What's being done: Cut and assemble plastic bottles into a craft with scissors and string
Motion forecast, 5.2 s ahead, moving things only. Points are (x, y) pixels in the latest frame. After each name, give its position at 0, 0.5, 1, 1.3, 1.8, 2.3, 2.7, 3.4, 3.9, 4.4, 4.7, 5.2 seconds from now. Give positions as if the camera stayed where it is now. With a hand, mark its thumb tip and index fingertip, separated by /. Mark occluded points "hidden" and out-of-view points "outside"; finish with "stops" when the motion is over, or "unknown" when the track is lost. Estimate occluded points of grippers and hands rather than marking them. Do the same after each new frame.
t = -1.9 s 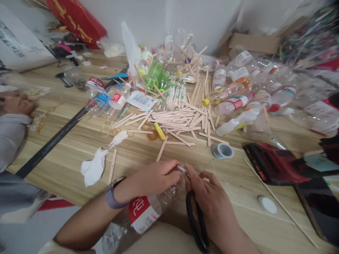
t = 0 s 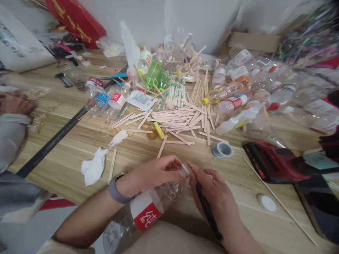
clear plastic bottle with red and white label: (146, 210) (147, 207) (144, 209) (143, 210) (143, 209) (143, 210) (143, 211) (141, 214) (140, 214) (139, 216) stops
black scissors: (205, 203) (199, 200) (205, 201) (204, 205) (203, 208) (195, 203) (198, 205) (204, 205) (202, 202) (209, 198) (211, 199) (212, 200)
thin white plastic bottle neck ring: (185, 170) (185, 168) (183, 169) (182, 170) (181, 167) (181, 168) (181, 167) (182, 167) (182, 167) (182, 165) (182, 163) (185, 165)
left hand: (187, 175)/(184, 172) (185, 172)/(182, 170) (184, 172)/(183, 173) (182, 171)/(182, 173) (183, 168)/(180, 172) (184, 167)/(179, 173) (185, 168)/(181, 176) (183, 164)/(181, 174) (184, 166)/(182, 174) (184, 162)/(184, 181) (183, 158)/(183, 182) (186, 162)/(187, 180)

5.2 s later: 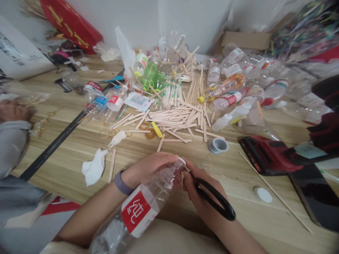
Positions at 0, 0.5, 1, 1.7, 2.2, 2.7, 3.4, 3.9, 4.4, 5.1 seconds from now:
clear plastic bottle with red and white label: (139, 210) (135, 210) (131, 206) (131, 206) (129, 208) (139, 201) (144, 192) (143, 179) (159, 142) (216, 95)
black scissors: (208, 192) (199, 196) (196, 198) (196, 198) (215, 181) (205, 182) (212, 181) stops
thin white plastic bottle neck ring: (182, 162) (181, 162) (179, 162) (178, 162) (204, 193) stops
left hand: (181, 157)/(183, 174) (180, 158)/(183, 176) (176, 158)/(179, 175) (177, 158)/(177, 175) (177, 160)/(178, 175) (174, 148)/(177, 162) (168, 141)/(173, 150) (151, 125)/(160, 133) (139, 92)/(153, 96) (231, 60)/(220, 60)
right hand: (186, 173)/(179, 160) (191, 176)/(179, 162) (198, 179)/(179, 160) (196, 175)/(179, 159) (205, 167)/(195, 153) (205, 171)/(198, 158) (228, 224)/(196, 219) unknown

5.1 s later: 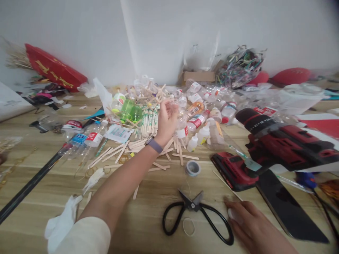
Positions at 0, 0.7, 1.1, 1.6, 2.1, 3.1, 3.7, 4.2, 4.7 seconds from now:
clear plastic bottle with red and white label: (180, 124) (167, 139) stops
black scissors: (194, 210) (194, 210) (194, 210) (190, 201) (260, 219) (178, 204) (176, 205) stops
white bottle cap: (233, 213) (197, 202) (178, 208) outside (192, 228) (173, 215) stops
left hand: (177, 104)/(173, 102) (150, 134)/(143, 125) (182, 204)/(182, 212) outside (197, 228)/(191, 233) (176, 220)/(178, 212) (174, 220)/(174, 211) (175, 220)/(171, 213) (175, 219)/(175, 211)
right hand: (232, 215)/(222, 206) (201, 205)/(198, 198) (186, 215)/(182, 200) (203, 206)/(198, 199) (237, 217)/(225, 201) (192, 207)/(191, 208) (194, 210)/(191, 210) stops

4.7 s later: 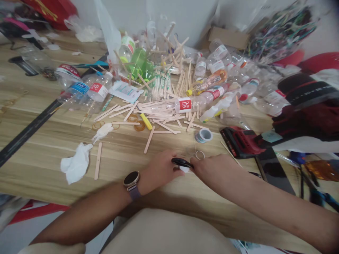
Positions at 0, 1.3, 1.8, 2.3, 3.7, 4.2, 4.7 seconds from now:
black scissors: (184, 163) (209, 176) (194, 176) (182, 175) (195, 173) (195, 170) (193, 172)
white bottle cap: (184, 169) (182, 167) (182, 167) (182, 167) (164, 148) stops
left hand: (184, 172)/(184, 166) (159, 134)/(162, 128) (158, 133)/(160, 127) (158, 133)/(160, 128) (157, 144)/(164, 149) (157, 144)/(164, 150) (158, 144)/(164, 153)
right hand: (203, 167)/(199, 168) (192, 169)/(199, 182) unknown

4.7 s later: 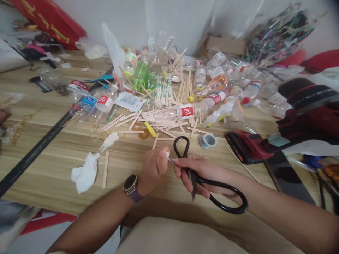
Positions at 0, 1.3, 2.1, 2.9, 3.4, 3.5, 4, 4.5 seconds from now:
black scissors: (199, 180) (180, 182) (206, 192) (199, 174) (183, 179) (188, 176) (185, 181) (211, 190)
white bottle cap: (167, 155) (169, 155) (172, 160) (168, 154) (172, 159) (173, 159) (173, 160) (175, 163)
left hand: (163, 152)/(169, 161) (166, 152)/(170, 159) (175, 156)/(171, 163) (167, 141)/(172, 159) (173, 149)/(170, 165) (173, 152)/(170, 166) (175, 156)/(171, 165) (181, 161)/(179, 169)
right hand: (174, 160)/(173, 183) (177, 165)/(176, 174) (180, 167)/(181, 190) (179, 164)/(180, 176) (184, 171)/(180, 172) (181, 170)/(180, 176) (185, 170)/(181, 173) (183, 166)/(182, 186)

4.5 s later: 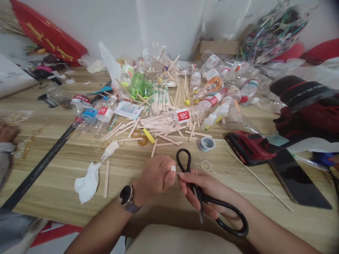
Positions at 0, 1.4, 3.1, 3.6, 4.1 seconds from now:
black scissors: (204, 196) (176, 174) (184, 180) stops
white bottle cap: (173, 169) (159, 147) (163, 153) (165, 155) (167, 156)
blue-grey spool of string: (207, 145) (207, 145) (207, 145) (207, 144) (215, 145)
left hand: (176, 167)/(175, 175) (157, 139)/(166, 146) (162, 145)/(169, 154) (163, 144)/(172, 155) (165, 147)/(174, 155)
right hand: (177, 172)/(179, 192) (183, 179)/(181, 171) unknown

